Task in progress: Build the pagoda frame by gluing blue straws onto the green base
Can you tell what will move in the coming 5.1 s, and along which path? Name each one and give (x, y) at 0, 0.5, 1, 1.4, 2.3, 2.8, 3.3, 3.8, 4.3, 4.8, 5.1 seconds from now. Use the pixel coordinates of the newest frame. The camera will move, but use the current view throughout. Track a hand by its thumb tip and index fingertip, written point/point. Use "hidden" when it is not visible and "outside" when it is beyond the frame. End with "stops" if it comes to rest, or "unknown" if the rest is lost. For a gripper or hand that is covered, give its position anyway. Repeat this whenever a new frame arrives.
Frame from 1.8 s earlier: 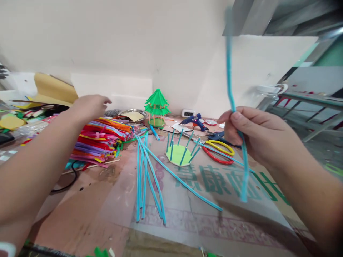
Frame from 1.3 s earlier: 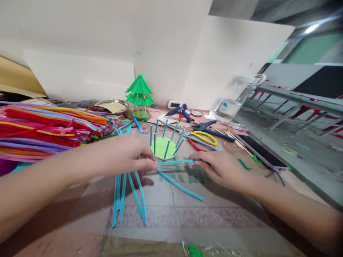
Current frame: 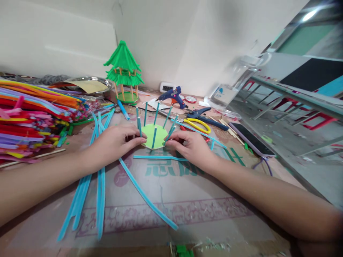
light blue pipe cleaner: (181, 159) (181, 159) (181, 159) (181, 159) (181, 159) (181, 159) (181, 159) (181, 159) (181, 159) (181, 159) (169, 167)
left hand: (147, 139)/(142, 144) (146, 138)/(143, 141) (145, 137)/(137, 138) (151, 148)/(149, 146) (148, 145)/(145, 148) (146, 141)/(140, 144) (146, 144)/(141, 145) (142, 140)/(135, 143) (143, 140)/(142, 141) (145, 143)/(143, 144) (141, 142)/(137, 143)
right hand: (166, 141)/(166, 144) (165, 141)/(166, 145) (164, 144)/(165, 146) (161, 146)/(163, 147) (162, 146)/(163, 147) (165, 144)/(165, 143) (167, 141)/(167, 142) (170, 139)/(174, 142) (171, 136)/(174, 138) (173, 157)/(175, 154) (172, 161)/(172, 165)

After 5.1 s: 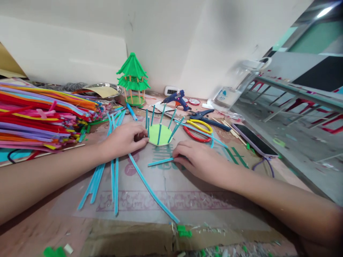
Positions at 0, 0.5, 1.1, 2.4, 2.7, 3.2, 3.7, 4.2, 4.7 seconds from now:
light blue pipe cleaner: (171, 160) (184, 151) (180, 153) (183, 144) (179, 144) (165, 138) (168, 136) (170, 136) (174, 139)
green base with upright blue sticks: (160, 134) (159, 134) (157, 132) (155, 130) (153, 129) (153, 128) (154, 129) stops
left hand: (147, 140)/(144, 141) (145, 139)/(141, 140) (144, 138)/(148, 136) (143, 137)/(150, 137) (140, 134)/(147, 132) (147, 140)/(149, 138) (149, 138)/(150, 139) (149, 139)/(150, 138) (148, 141)/(148, 143)
right hand: (175, 157)/(175, 160) (175, 151)/(178, 154) (174, 154)/(174, 154) (177, 144)/(177, 145) (175, 144)/(175, 144) (168, 140)/(168, 140) (168, 138)/(168, 138) (173, 137)/(172, 139) (178, 138)/(177, 140)

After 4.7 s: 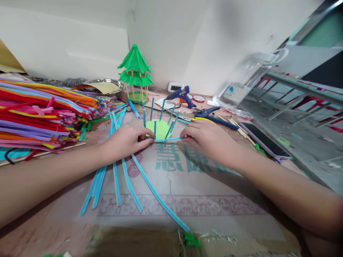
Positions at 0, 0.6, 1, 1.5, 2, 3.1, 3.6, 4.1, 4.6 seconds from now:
light blue pipe cleaner: (181, 139) (198, 152) stops
right hand: (183, 138)/(182, 140) (194, 137)/(197, 140) (177, 127)/(173, 124) (157, 115)/(155, 121) (166, 112)/(161, 114) (203, 119)/(199, 120) unknown

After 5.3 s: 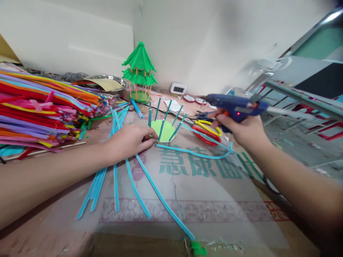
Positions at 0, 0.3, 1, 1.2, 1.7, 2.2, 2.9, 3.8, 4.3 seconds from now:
blue hot glue gun: (236, 106) (202, 147) (191, 152) (191, 152) (191, 152) (191, 152) (197, 150) (203, 145) (201, 145)
right hand: (215, 117)/(214, 116) (196, 153)/(195, 147) (183, 159)/(189, 153) (182, 159)/(189, 153) (184, 157)/(191, 153) (186, 156)/(192, 153) (186, 161)/(192, 152) (192, 152)/(201, 147) (192, 151)/(201, 147)

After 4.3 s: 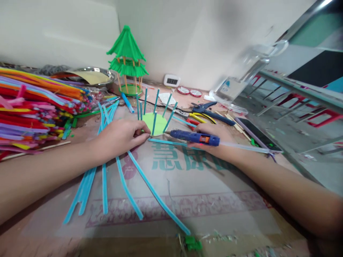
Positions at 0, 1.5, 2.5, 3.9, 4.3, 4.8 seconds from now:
light blue pipe cleaner: (183, 144) (183, 144) (183, 144) (183, 144) (186, 144) (214, 115)
blue hot glue gun: (195, 137) (194, 137) (214, 75) (181, 87) stops
right hand: (185, 145)/(195, 139) (185, 144)/(196, 140) (205, 83)/(204, 88) (197, 100)/(197, 98) (180, 149)/(186, 142) (213, 119)/(208, 121)

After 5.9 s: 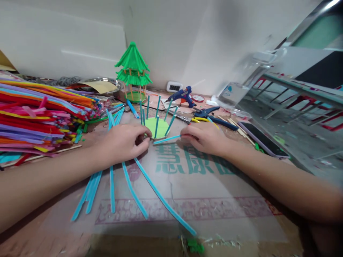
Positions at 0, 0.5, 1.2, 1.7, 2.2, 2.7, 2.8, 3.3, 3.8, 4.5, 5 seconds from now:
light blue pipe cleaner: (182, 136) (183, 137) (182, 136) (180, 133) (180, 128) (177, 134) (176, 134) (187, 127) (180, 132) (202, 131) (202, 130)
right hand: (185, 133)/(182, 137) (181, 136)/(181, 137) (177, 137)/(179, 136) (177, 133)/(175, 134) (172, 130)/(173, 129) (172, 133)/(174, 134) (173, 134)/(176, 132) (164, 147)/(160, 141) (169, 138)/(168, 133) (167, 135)/(166, 134) (167, 135)/(166, 134)

